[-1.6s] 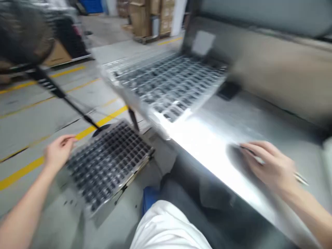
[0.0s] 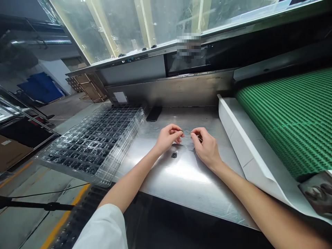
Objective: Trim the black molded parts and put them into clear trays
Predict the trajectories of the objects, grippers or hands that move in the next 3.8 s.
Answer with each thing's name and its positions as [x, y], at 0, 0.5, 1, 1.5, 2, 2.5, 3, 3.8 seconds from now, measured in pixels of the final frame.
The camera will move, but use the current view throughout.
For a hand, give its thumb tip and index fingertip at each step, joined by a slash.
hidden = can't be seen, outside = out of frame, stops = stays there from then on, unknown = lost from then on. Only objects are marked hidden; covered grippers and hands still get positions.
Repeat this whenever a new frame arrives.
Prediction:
slim metal trimming knife: [197, 136] [193, 140] [195, 138] [193, 134] [190, 138] stops
left hand: [184, 132]/[180, 131] [186, 137]/[184, 137] [186, 138]/[185, 136] [185, 136]/[184, 135] [182, 133]/[181, 131] stops
right hand: [192, 134]/[191, 134] [187, 138]/[186, 137] [188, 137]/[187, 137] [191, 135]/[187, 131] [188, 137]/[184, 139] [187, 137]/[186, 141] stops

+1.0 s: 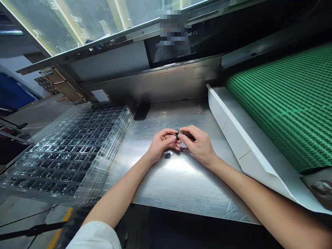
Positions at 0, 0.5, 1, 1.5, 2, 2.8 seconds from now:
small black molded part: [177, 136] [176, 134] [172, 130] [173, 132] stops
left hand: [178, 137]/[177, 134] [177, 135]/[175, 133] [173, 132]/[172, 129] stops

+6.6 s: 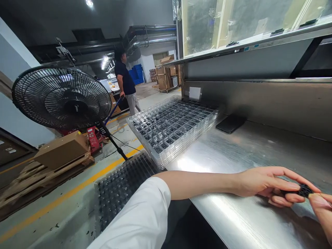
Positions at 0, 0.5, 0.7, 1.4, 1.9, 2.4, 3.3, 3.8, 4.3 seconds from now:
left hand: [310, 194]/[314, 195] [301, 191]/[312, 192] [306, 191]/[314, 192] [316, 188]/[311, 183] [316, 188]/[310, 183] [320, 190]/[311, 185] [315, 187]/[310, 183] [312, 185]/[311, 183] [319, 193]/[314, 191]

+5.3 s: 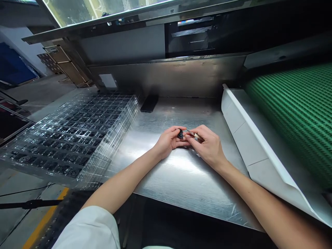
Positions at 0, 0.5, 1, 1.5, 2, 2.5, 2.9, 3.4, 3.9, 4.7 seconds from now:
left hand: [179, 130]/[185, 129] [183, 131]/[186, 131] [184, 132]/[187, 132] [188, 129]/[188, 132] [190, 131]/[188, 133] [189, 133]/[188, 132] [186, 129]/[185, 129] [187, 130]/[186, 130] [187, 130]/[186, 130] [178, 121]/[175, 124]

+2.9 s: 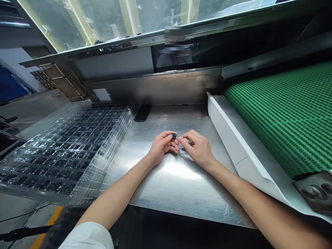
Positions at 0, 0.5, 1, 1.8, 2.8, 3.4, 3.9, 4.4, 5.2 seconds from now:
slim metal trimming knife: [188, 141] [190, 142] [189, 142] [187, 141] hidden hidden [177, 140] [183, 138] [193, 142]
small black molded part: [174, 136] [174, 136] [174, 137] hidden [2, 148] hidden hidden hidden hidden
left hand: [175, 135]/[176, 135] [176, 136]/[176, 136] [176, 136]/[176, 136] [168, 129]/[166, 132] [12, 153]/[21, 147] outside/[5, 156] outside [177, 113]/[174, 110] unknown

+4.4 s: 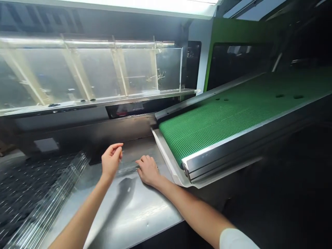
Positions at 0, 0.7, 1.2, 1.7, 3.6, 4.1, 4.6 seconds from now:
slim metal trimming knife: [136, 167] [143, 168] [148, 168] [148, 167] hidden hidden [139, 171]
right hand: [138, 169]/[136, 165] [124, 173]/[116, 176] [197, 106]/[199, 107] [213, 96]/[215, 99] unknown

